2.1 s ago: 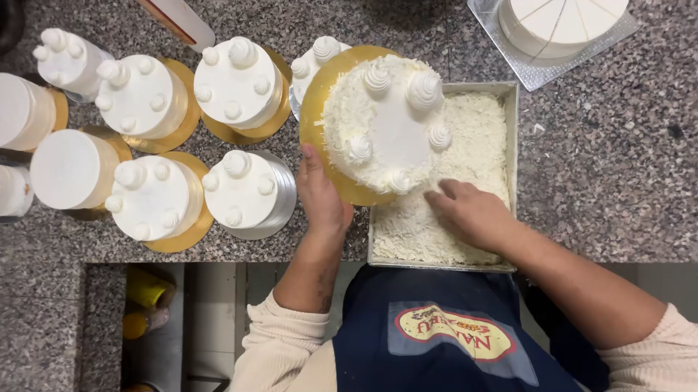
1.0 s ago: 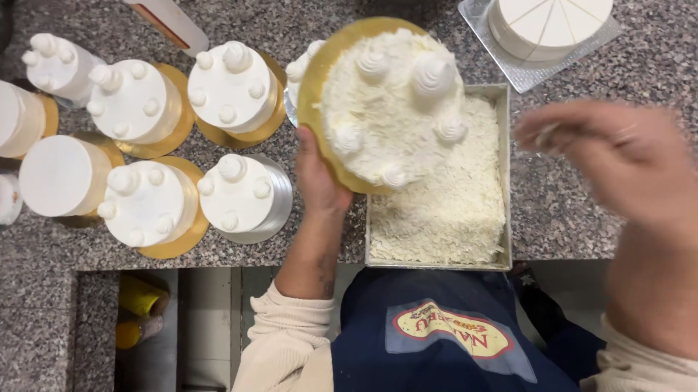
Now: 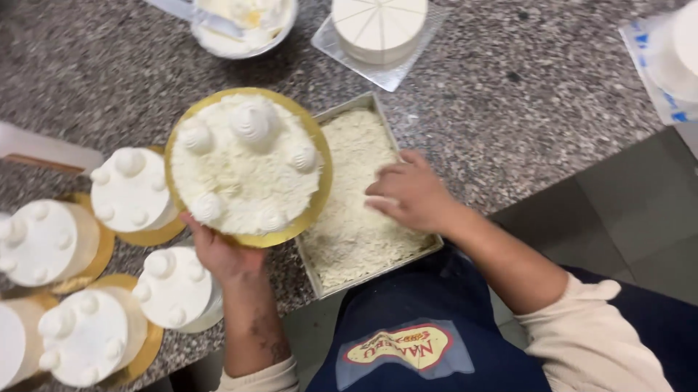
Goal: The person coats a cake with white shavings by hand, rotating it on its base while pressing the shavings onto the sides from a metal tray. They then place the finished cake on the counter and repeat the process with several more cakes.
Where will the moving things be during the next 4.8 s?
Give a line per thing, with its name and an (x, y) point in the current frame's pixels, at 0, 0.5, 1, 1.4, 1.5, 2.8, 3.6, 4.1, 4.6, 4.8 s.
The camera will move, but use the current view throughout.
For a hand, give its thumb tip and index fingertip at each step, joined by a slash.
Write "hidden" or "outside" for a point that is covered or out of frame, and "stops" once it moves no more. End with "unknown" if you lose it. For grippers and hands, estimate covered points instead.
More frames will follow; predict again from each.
white frosted cake on gold board: (248, 166) (365, 185) (489, 142) (509, 48) (507, 36) (513, 21) stops
left hand: (182, 216)/(205, 177) (290, 192)/(320, 171) (347, 159)/(370, 153) (317, 169)/(337, 156) (320, 165)/(340, 153) outside outside unknown
right hand: (372, 204)/(371, 186) (448, 213)/(424, 199) (534, 190)/(524, 170) (539, 88)/(531, 78) (533, 71)/(525, 63) outside outside outside outside outside

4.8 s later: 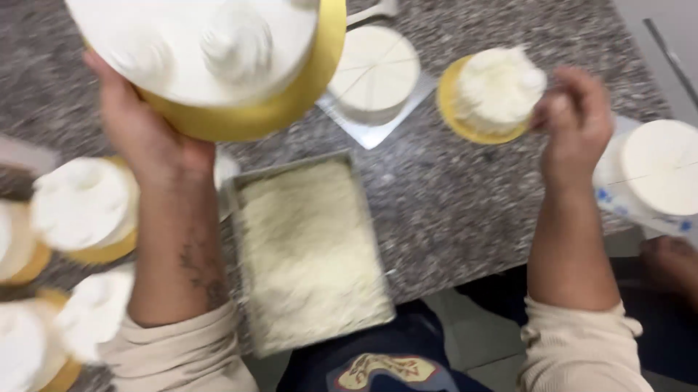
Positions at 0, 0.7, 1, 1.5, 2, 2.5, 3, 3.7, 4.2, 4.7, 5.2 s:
white frosted cake on gold board: (213, 49) (132, 258) (183, 246) (237, 243) (261, 255) (279, 257) (294, 232) (265, 206) (250, 217) (274, 218) (267, 222)
left hand: (82, 55)/(129, 19) (11, 347)/(50, 296) (77, 310)/(108, 274) (142, 280)/(170, 251) (167, 277)/(199, 251) (180, 268)/(214, 246) (191, 215)/(228, 207) (157, 239)/(193, 207) (177, 250)/(196, 228) (195, 257)/(221, 234) (159, 249)/(202, 220)
right hand: (544, 106)/(548, 90) (285, 272)/(280, 238) (292, 266)/(292, 232) (316, 309)/(294, 262) (325, 218)/(304, 195) (293, 222)/(267, 196) (319, 190)/(307, 191) (329, 204)/(318, 187) (327, 294)/(316, 257) (311, 203)/(297, 175) (305, 198)/(294, 173)

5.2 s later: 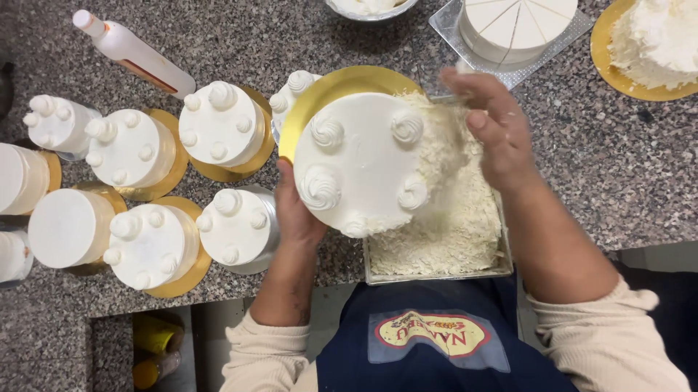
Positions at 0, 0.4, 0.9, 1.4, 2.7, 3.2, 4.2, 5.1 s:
white frosted cake on gold board: (358, 156) (367, 156) (324, 139) (346, 178) (367, 124) (350, 125) (364, 156) (343, 142)
left hand: (278, 161)/(313, 139) (278, 137)/(307, 126) (253, 157)/(279, 137) (279, 178)/(306, 162) (289, 152)/(316, 129) (278, 156)/(305, 134) (300, 185)/(328, 164) (266, 159)/(292, 136)
right hand: (466, 117)/(449, 88) (461, 121)/(438, 109) (397, 222)/(392, 177) (462, 150)/(434, 128) (473, 128)/(460, 109) (402, 220)/(400, 174) (444, 123)/(422, 102) (425, 189)/(424, 150)

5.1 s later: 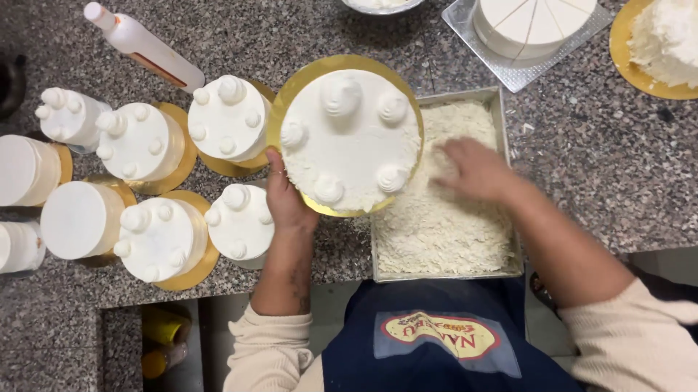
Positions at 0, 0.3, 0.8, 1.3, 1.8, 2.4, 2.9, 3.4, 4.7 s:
white frosted cake on gold board: (349, 137) (342, 149) (374, 162) (383, 176) (395, 137) (362, 135) (347, 154) (363, 160) (382, 189)
left hand: (270, 153)/(298, 130) (289, 176)/(307, 155) (307, 170)/(335, 151) (306, 154)/(341, 143) (317, 149)/(346, 130) (290, 153)/(314, 137) (291, 179)/(312, 159) (285, 169)/(316, 150) (311, 174)/(338, 164)
right hand: (432, 185)/(432, 145) (432, 240)/(427, 197) (505, 126)/(470, 99) (486, 91)/(457, 77) (469, 110)/(451, 102) (415, 207)/(417, 159) (454, 177)/(445, 148) (450, 131)/(425, 108) (500, 155)/(461, 122)

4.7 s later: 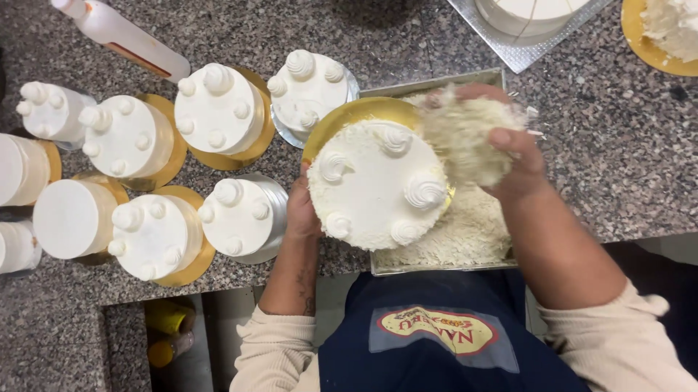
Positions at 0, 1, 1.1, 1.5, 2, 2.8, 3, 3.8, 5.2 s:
white frosted cake on gold board: (376, 177) (370, 129) (363, 122) (357, 115) (341, 135) (357, 144) (354, 136) (370, 146) (333, 133)
left hand: (302, 166)/(330, 154) (296, 152)/(322, 126) (283, 149)/(313, 120) (273, 141)/(299, 118) (290, 161)/(311, 139) (280, 161)/(313, 136) (261, 142)/(298, 116) (297, 155)/(324, 143) (268, 151)/(296, 116)
right hand: (495, 140)/(453, 106) (448, 114)/(435, 103) (469, 115)/(455, 96) (419, 163)/(419, 136) (443, 193)/(436, 162) (464, 130)/(449, 101) (484, 106)/(456, 86) (460, 195)/(447, 184) (445, 226)/(446, 210)

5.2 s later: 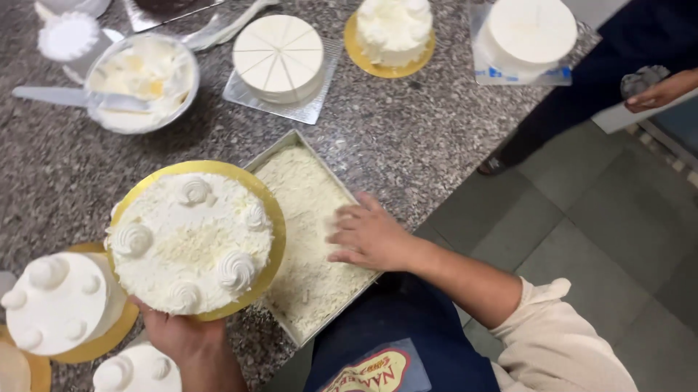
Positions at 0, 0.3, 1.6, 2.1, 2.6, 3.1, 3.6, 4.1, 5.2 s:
white frosted cake on gold board: (194, 240) (277, 217) outside outside hidden hidden hidden hidden hidden
small white cake on silver board: (136, 372) (136, 372) (136, 372) (136, 372) (136, 372) (136, 372) (137, 358) (127, 361) (210, 265)
left hand: (131, 292)/(151, 246) (211, 244)/(233, 212) (220, 298)/(229, 264) (290, 390)/(288, 347) outside (180, 386)/(175, 377) outside/(152, 377) outside/(126, 382) (172, 293)/(198, 260)
right hand: (338, 255)/(334, 242) (377, 217)/(355, 207) outside outside (336, 89)/(317, 87) (230, 306)/(228, 304) (256, 208)/(239, 190) (288, 248)/(254, 207) (228, 202)/(204, 201)

